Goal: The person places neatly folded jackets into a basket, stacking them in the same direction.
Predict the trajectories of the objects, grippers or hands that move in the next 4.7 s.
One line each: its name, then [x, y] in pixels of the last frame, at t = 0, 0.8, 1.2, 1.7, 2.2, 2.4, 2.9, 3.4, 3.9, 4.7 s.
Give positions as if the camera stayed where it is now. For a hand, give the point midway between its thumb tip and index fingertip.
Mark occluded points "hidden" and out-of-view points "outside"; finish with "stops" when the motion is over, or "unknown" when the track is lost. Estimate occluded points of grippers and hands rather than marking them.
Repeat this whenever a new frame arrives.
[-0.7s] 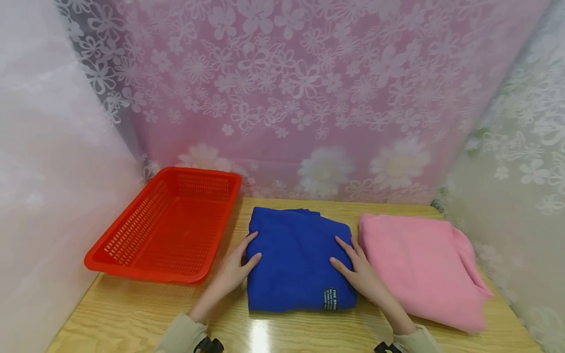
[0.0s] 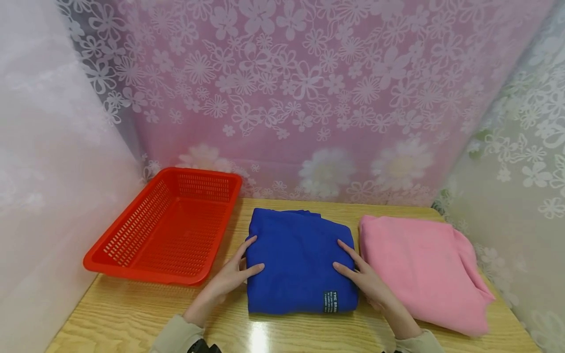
folded blue jacket: [301, 262] [307, 251] [308, 241] [267, 214] [186, 207] [171, 212] [164, 227] [175, 226] [183, 225] [183, 223]
left hand: [266, 250] [268, 234] [266, 222] [224, 193] [153, 180] [137, 188] [135, 202] [147, 210] [166, 237] [195, 214]
right hand: [341, 251] [356, 240] [361, 230] [322, 207] [247, 202] [226, 208] [216, 216] [233, 210] [228, 211] [258, 199]

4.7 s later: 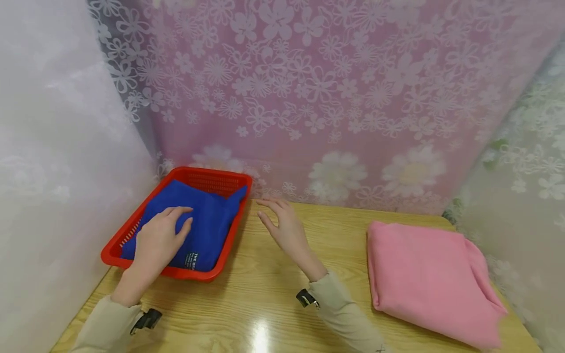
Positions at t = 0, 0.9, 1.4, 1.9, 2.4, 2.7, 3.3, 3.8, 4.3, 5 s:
folded pink jacket: [431, 277] [431, 277] [431, 277] [430, 269] [419, 266] [400, 261] [377, 256] [354, 252] [331, 252] [315, 262]
left hand: [199, 216] [316, 217] [375, 236] [410, 265] [397, 263] unknown
right hand: [263, 207] [387, 225] [464, 257] [467, 272] [451, 268] [433, 262] [405, 256] [382, 251] [360, 251] [361, 256]

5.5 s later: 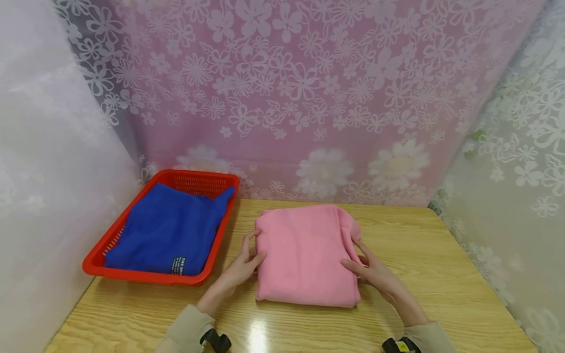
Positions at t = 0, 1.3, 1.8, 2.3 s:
folded pink jacket: [306, 255] [305, 253] [309, 232] [281, 200]
left hand: [270, 241] [273, 238] [272, 217] [239, 187]
right hand: [354, 247] [350, 242] [360, 221] [335, 188]

